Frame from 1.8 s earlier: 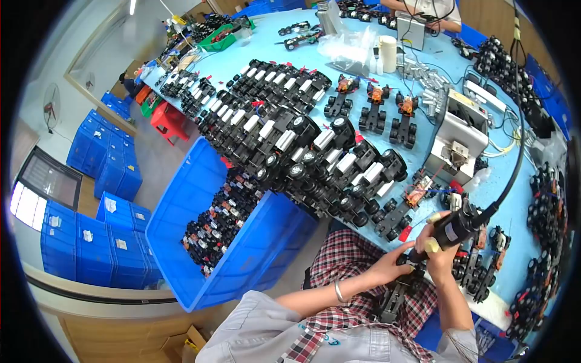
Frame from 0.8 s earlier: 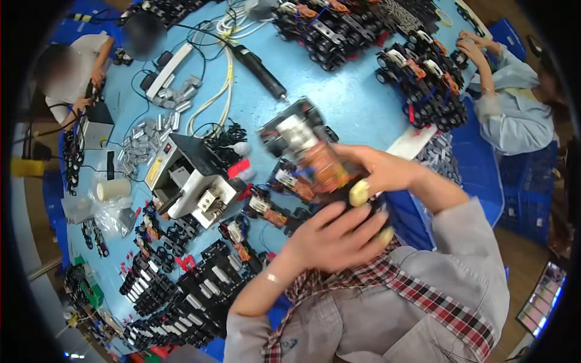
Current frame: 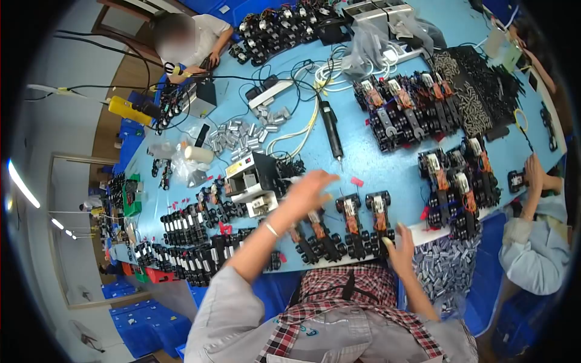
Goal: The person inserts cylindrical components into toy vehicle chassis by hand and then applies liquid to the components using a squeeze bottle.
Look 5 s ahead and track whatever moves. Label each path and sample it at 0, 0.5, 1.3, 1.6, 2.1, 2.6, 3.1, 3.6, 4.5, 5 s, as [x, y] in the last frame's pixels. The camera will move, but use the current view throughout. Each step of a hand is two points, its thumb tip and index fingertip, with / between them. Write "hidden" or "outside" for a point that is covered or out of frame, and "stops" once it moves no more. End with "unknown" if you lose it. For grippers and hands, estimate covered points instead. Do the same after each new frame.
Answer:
silver twin-cylinder part: hidden hidden [343, 227] [346, 218] [344, 212] [359, 214] [358, 215] [361, 214] [368, 214] [370, 214]
silver twin-cylinder part: hidden hidden hidden hidden hidden hidden [422, 249] [388, 210] stops
left hand: [328, 191]/[336, 176] [282, 117]/[290, 108] [350, 216]/[349, 217] [352, 221]/[354, 212] [350, 207]/[355, 208] [363, 210]/[367, 207] [359, 215]/[360, 208] [366, 218]/[364, 206] [370, 214]/[372, 209] [374, 215]/[376, 212]
right hand: [390, 239]/[398, 226] [415, 263]/[419, 261] [417, 258]/[420, 255] [418, 291]/[418, 292] [418, 236]/[421, 240] [441, 255]/[444, 258] [415, 255]/[416, 248] [386, 218]/[393, 212] stops

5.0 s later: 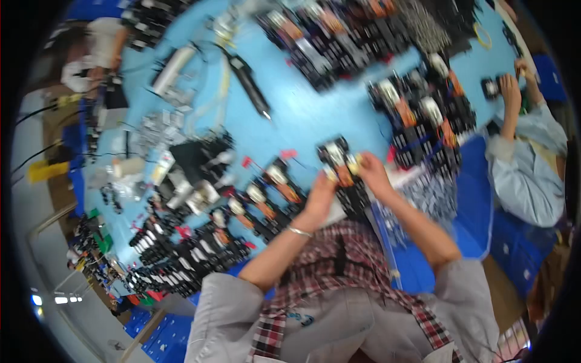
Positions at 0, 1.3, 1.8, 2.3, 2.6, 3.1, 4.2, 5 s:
black toy truck chassis: [286, 191] [286, 191] [286, 191] [286, 191] [286, 191] [286, 191] [296, 176] [303, 178]
silver twin-cylinder part: hidden [157, 116] [287, 201] [286, 200] [281, 189] [284, 181] [281, 178] [293, 176]
silver twin-cylinder part: hidden [404, 211] [295, 173] [302, 171] [308, 172] [310, 162] [307, 164] [314, 167]
left hand: [335, 174]/[337, 168] [162, 114]/[155, 104] [285, 202]/[272, 186] [281, 199]/[271, 183] [276, 185]/[272, 177] [280, 178]/[277, 170] [282, 176]/[286, 167] [289, 178]/[286, 169]
right hand: [354, 168]/[354, 160] [398, 214]/[406, 202] [299, 179]/[299, 174] [303, 176]/[302, 166] [312, 170]/[306, 163] [307, 170]/[302, 149] [304, 171]/[302, 163] [316, 171]/[315, 158]

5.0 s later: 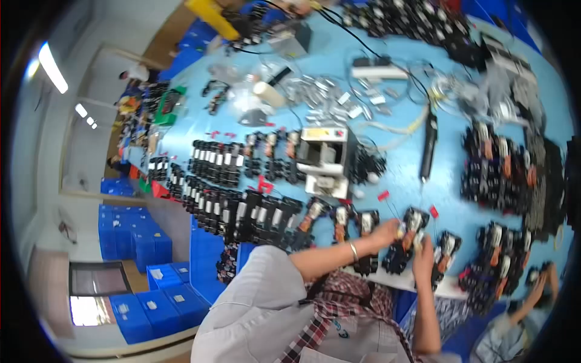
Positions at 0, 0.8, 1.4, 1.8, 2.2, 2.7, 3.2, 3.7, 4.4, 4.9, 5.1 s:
black toy truck chassis: [367, 238] [367, 238] [367, 238] [367, 238] [367, 238] [369, 239] [373, 239] [382, 237] [388, 235] stops
silver twin-cylinder part: [399, 232] [410, 237] stops
silver twin-cylinder part: hidden hidden hidden [343, 276] [345, 286] [362, 241] [366, 239] [374, 228] [378, 230] stops
silver twin-cylinder part: hidden hidden hidden [396, 271] [388, 237] [384, 234] [386, 232] [395, 233] stops
left hand: [399, 232]/[400, 223] [370, 111]/[374, 103] [382, 94]/[384, 91] [337, 263]/[343, 258] [344, 287]/[352, 279] [361, 246]/[356, 231] [367, 245]/[365, 232] [374, 229]/[376, 222] [382, 235]/[379, 212] [384, 116]/[385, 114] [371, 112]/[366, 111]
right hand: [419, 244]/[424, 235] [422, 313]/[422, 313] [420, 308]/[421, 310] [395, 275]/[395, 269] [387, 233]/[387, 226] [381, 236]/[384, 226] [381, 234]/[381, 226] [393, 235]/[395, 229] [398, 249]/[410, 237] [422, 302]/[423, 304] [419, 290]/[420, 290]

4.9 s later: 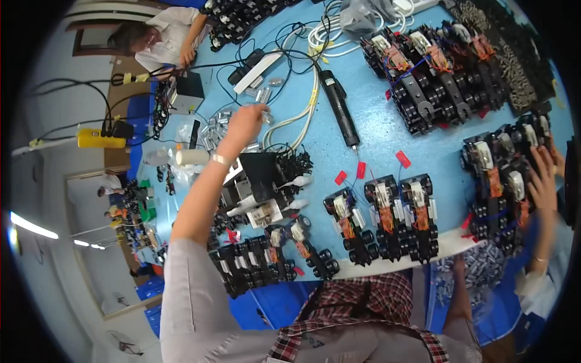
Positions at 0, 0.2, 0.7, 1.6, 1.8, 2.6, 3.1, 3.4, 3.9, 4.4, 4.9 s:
black toy truck chassis: [309, 247] [309, 247] [309, 247] [309, 247] [309, 247] [309, 245] [315, 245] [317, 247] [327, 239] stops
silver twin-cylinder part: hidden hidden [250, 244] [294, 250] [292, 243] [298, 244] [305, 244] [308, 246] [311, 244] [314, 242] [318, 239]
silver twin-cylinder part: hidden hidden hidden [318, 242] [317, 233] [320, 231] [324, 234] [323, 240] [338, 233] stops
left hand: [263, 115]/[265, 112] [267, 114]/[263, 116] [243, 243]/[241, 232] [290, 256]/[291, 251] [290, 250]/[290, 246] [295, 247]/[299, 239] [304, 248]/[309, 242] [306, 249]/[306, 237] [302, 254]/[303, 246] [266, 91]/[265, 81] [206, 219]/[200, 204]
right hand: [458, 250]/[461, 250] [449, 238]/[451, 238] [454, 269]/[454, 265] [316, 250]/[313, 238] [312, 240]/[313, 228] [315, 240]/[316, 230] [315, 240]/[318, 235] [320, 248]/[320, 238] [463, 270]/[464, 270] [432, 253]/[435, 251] [468, 257]/[464, 257]

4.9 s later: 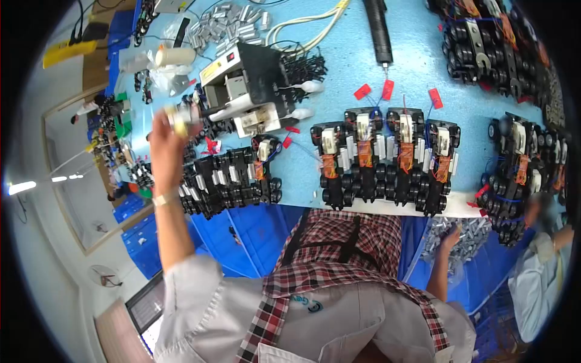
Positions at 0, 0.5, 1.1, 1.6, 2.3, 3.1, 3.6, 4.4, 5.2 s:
black toy truck chassis: [263, 168] [277, 169] [273, 171] [273, 170] [280, 168] [298, 171] stops
black toy truck chassis: [210, 108] [210, 108] [210, 108] [210, 108] [210, 108] [210, 108] [210, 108] [210, 108] [224, 101]
silver twin-cylinder part: [184, 117] [254, 177] [278, 168] [281, 168] [285, 169] [289, 161] [294, 165] [302, 170] hidden
silver twin-cylinder part: hidden [293, 169] [288, 164] [291, 165] [295, 161] [304, 165] [310, 167] [310, 167] hidden
silver twin-cylinder part: hidden hidden hidden hidden hidden hidden hidden [173, 111] [228, 98]
silver twin-cylinder part: hidden hidden hidden hidden hidden hidden hidden [409, 234] [225, 90]
left hand: [184, 124]/[177, 104] [243, 179]/[243, 174] [263, 171]/[267, 160] [265, 172]/[274, 164] [272, 168]/[279, 161] [287, 167]/[293, 161] [245, 22]/[248, 10] [165, 115]/[164, 107] [212, 100]/[217, 95]
right hand: [456, 225]/[451, 222] [285, 172]/[285, 163] [286, 167]/[285, 153] [284, 173]/[289, 160] [288, 161]/[288, 158] [332, 178]/[333, 161] [446, 210]/[447, 208] [403, 236]/[413, 230] [224, 92]/[228, 83]

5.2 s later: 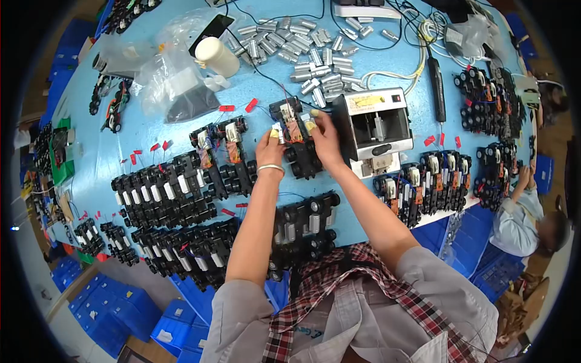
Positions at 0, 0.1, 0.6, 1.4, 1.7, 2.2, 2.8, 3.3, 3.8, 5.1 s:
black toy truck chassis: [295, 136] [293, 137] [292, 138] [289, 139] [287, 138] [319, 148] stops
black toy truck chassis: [236, 154] [236, 154] [236, 154] [236, 154] [236, 154] [236, 154] [236, 154] [236, 154] [236, 154] [263, 147]
silver twin-cylinder part: [278, 132] [277, 133] [277, 133] [275, 134] [273, 133] hidden hidden [284, 149] hidden hidden
silver twin-cylinder part: hidden hidden hidden hidden hidden hidden hidden [240, 168] hidden [246, 148]
silver twin-cylinder part: hidden hidden hidden hidden hidden hidden hidden hidden [359, 211] [278, 139]
left hand: [274, 132]/[274, 127] [275, 130]/[277, 127] [279, 131]/[282, 130] [279, 134]/[280, 132] [280, 133]/[283, 130] [279, 135]/[276, 132] [306, 84]/[307, 65] [238, 170]/[233, 161] [234, 160]/[232, 152] [245, 152]/[246, 143]
right hand: [309, 125]/[311, 114] [308, 128]/[309, 115] [308, 128]/[312, 116] [303, 126]/[304, 121] [298, 129]/[303, 125] [441, 217]/[437, 213] [417, 225]/[416, 223] [439, 230]/[440, 226] [370, 219]/[346, 203] [276, 142]/[280, 132]

